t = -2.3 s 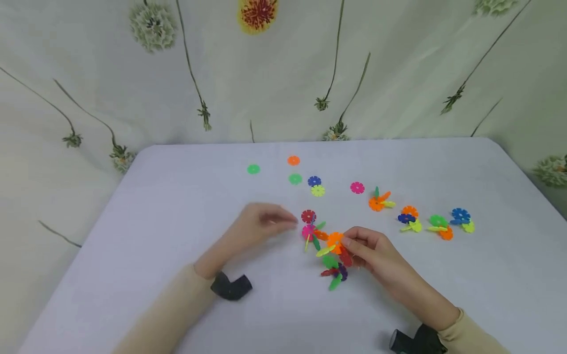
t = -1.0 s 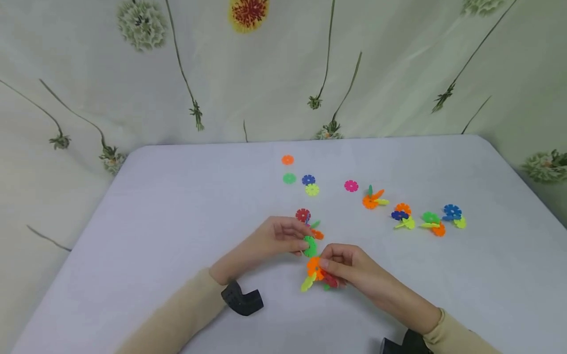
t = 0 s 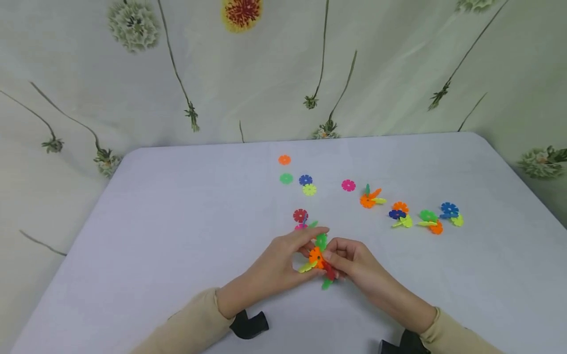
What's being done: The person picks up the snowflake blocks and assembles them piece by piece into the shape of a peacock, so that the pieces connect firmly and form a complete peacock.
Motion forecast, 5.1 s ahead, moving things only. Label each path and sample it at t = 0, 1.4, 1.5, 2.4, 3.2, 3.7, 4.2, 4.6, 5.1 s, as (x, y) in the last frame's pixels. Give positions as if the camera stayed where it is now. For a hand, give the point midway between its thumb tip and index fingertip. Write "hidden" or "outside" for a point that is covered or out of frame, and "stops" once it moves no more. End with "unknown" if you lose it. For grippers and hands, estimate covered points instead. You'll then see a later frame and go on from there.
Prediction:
orange, red and yellow snowflake cluster: (317, 261) (276, 235) (273, 234) (288, 240) (271, 223) (216, 205) (212, 205) stops
green snowflake block: (322, 242) (278, 214) (276, 213) (290, 222) (277, 206) (214, 192) (206, 197) stops
red snowflake block: (300, 215) (302, 215) (306, 214) (304, 225) (287, 209) (222, 187) (214, 189) stops
pink snowflake block: (348, 185) (348, 185) (348, 185) (348, 185) (348, 185) (343, 188) (338, 193) (338, 193) (338, 197)
green snowflake block: (286, 178) (286, 178) (286, 178) (286, 178) (286, 178) (286, 178) (287, 179) (284, 180) (275, 216)
right hand: (311, 256) (294, 215) (298, 213) (299, 220) (306, 206) (323, 184) (323, 189) (324, 194) (329, 198)

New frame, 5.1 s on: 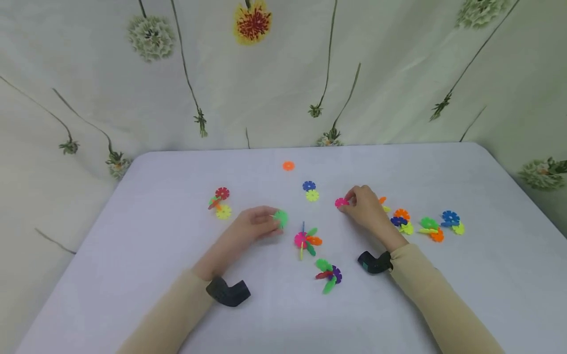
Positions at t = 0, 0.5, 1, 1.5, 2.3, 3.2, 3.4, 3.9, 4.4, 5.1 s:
pink snowflake block: (341, 203) (318, 220) (316, 229) (319, 223) (325, 217) (310, 238) (307, 239) (306, 240) (320, 236) (322, 240)
green snowflake block: (280, 218) (296, 228) (302, 234) (308, 232) (315, 227) (306, 253) (311, 257) (312, 260) (325, 253) (332, 253)
yellow snowflake block: (312, 196) (312, 196) (312, 196) (312, 196) (312, 195) (294, 234) (296, 240) (301, 246) (310, 237) (313, 249)
left hand: (269, 218) (284, 231) (292, 241) (297, 235) (299, 194) (283, 236) (283, 242) (287, 249) (293, 228) (307, 194)
right hand: (332, 203) (309, 217) (303, 227) (307, 222) (311, 217) (300, 242) (300, 245) (300, 248) (310, 236) (312, 238)

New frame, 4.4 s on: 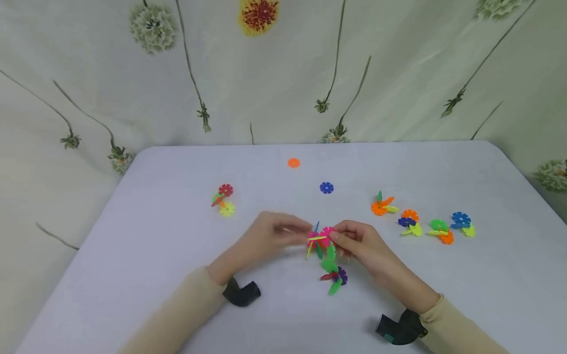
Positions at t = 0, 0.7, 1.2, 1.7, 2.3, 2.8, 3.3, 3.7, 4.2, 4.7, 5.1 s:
pink snowflake block: (326, 237) (329, 241) (321, 251) (321, 249) (325, 239) (326, 237) (334, 226) (349, 217) (348, 220) (345, 220) (341, 225)
green snowflake block: (331, 255) (339, 255) (331, 264) (332, 262) (335, 254) (336, 253) (341, 240) (352, 231) (345, 230) (341, 232) (336, 236)
yellow snowflake block: (316, 238) (319, 250) (313, 263) (314, 261) (316, 245) (316, 246) (323, 232) (337, 217) (338, 219) (334, 219) hidden
dark blue snowflake block: (326, 188) (325, 192) (323, 231) (324, 233) (333, 226) (334, 227) (340, 214) (361, 206) (356, 209) (354, 212) (345, 216)
orange snowflake block: (293, 163) (293, 163) (293, 163) (293, 163) (293, 163) (293, 163) (293, 163) (290, 174) (287, 186) (314, 212) (321, 221)
left hand: (298, 228) (313, 192) (314, 226) (316, 228) (326, 235) (327, 236) unknown
right hand: (316, 237) (318, 239) (313, 250) (311, 246) (319, 239) (322, 239) (328, 226) (343, 219) (340, 219) (338, 214) (334, 217)

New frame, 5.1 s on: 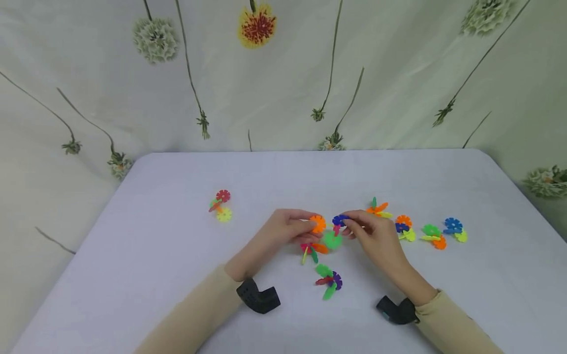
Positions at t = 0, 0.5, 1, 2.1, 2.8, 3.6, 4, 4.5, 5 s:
pink snowflake block: (337, 229) (325, 244) (321, 250) (344, 220) stops
green snowflake block: (332, 240) (322, 257) (322, 262) (333, 228) stops
dark blue snowflake block: (340, 220) (327, 234) (322, 243) (355, 219) stops
orange snowflake block: (317, 224) (311, 236) (309, 245) (352, 215) (356, 218) stops
pink-centred snowflake cluster: (307, 246) (307, 246) (307, 246) (307, 246) (310, 246) (296, 252) (295, 255) (295, 256) (296, 264)
purple-centred snowflake cluster: (334, 281) (334, 281) (334, 281) (334, 281) (327, 282) (327, 244) (326, 246) (326, 248) (324, 260)
left hand: (306, 221) (301, 232) (301, 240) (297, 242) (296, 241) (281, 252) (281, 254) (281, 256) (284, 263)
right hand: (330, 221) (318, 236) (315, 245) (343, 218) (307, 280) (331, 244) (329, 246) (328, 248) (322, 260)

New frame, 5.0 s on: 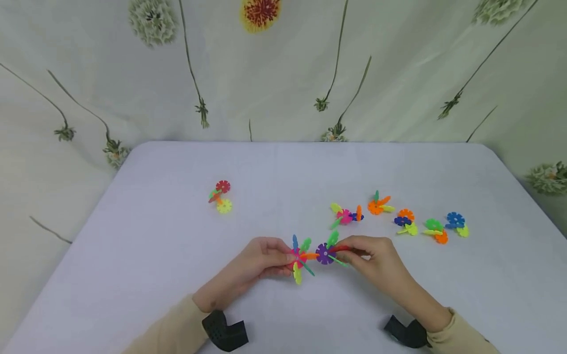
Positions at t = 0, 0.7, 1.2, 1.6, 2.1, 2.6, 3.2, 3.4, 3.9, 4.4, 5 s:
pink-centred snowflake cluster: (298, 258) (295, 244) (297, 250) (306, 267) (304, 267) (303, 273) (303, 269) (303, 266) (299, 255) (299, 243) (300, 245)
purple-centred snowflake cluster: (326, 254) (318, 240) (322, 248) (333, 274) (330, 275) (330, 284) (328, 279) (326, 273) (324, 256) (313, 220) (317, 224)
yellow-centred snowflake cluster: (408, 225) (395, 218) (387, 213) (337, 243) (337, 244) (331, 255) (330, 253) (327, 248) (320, 235) (289, 216) (292, 218)
orange-centred snowflake cluster: (377, 206) (377, 206) (377, 206) (377, 206) (377, 206) (377, 206) (377, 206) (377, 206) (375, 209) (346, 238) (337, 243)
left hand: (285, 257) (279, 245) (282, 249) (291, 264) (289, 264) (289, 269) (290, 264) (288, 261) (284, 253) (285, 246) (287, 249)

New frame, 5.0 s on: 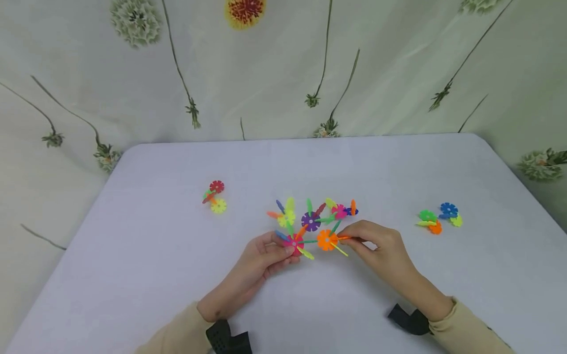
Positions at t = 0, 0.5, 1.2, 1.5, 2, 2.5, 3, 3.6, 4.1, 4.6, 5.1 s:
right hand: (327, 242) (328, 241) (324, 251) (322, 252) (319, 252) (321, 252) (324, 244) (322, 249) (336, 234) (330, 241) (324, 242)

